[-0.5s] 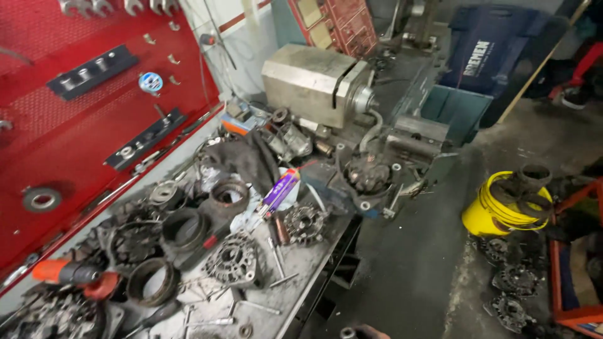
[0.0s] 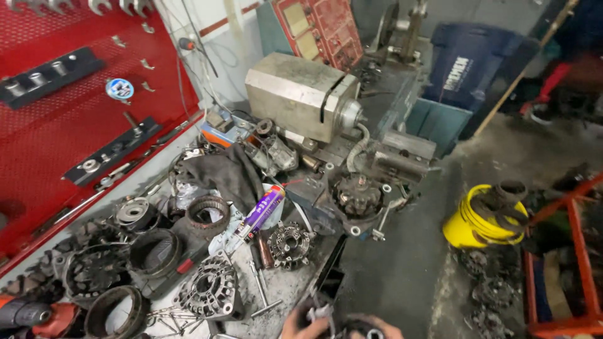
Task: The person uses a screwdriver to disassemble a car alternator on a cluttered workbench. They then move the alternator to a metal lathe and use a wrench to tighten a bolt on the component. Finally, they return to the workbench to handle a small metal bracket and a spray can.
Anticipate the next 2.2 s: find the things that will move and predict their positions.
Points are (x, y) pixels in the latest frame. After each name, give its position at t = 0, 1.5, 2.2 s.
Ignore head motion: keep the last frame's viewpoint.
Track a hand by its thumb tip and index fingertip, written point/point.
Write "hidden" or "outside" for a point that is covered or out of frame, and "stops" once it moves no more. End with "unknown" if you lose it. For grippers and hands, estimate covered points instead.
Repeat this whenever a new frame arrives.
dark round alternator part: (325, 320) (357, 148) (359, 149)
silver wrench: (323, 315) (386, 146) (379, 140)
large hex socket: (374, 334) (401, 137) (364, 147)
left hand: (327, 323)/(324, 307) (376, 143)/(362, 148) (371, 146)/(360, 139)
right hand: (352, 334)/(349, 321) (385, 144)/(381, 138) (360, 137)/(358, 132)

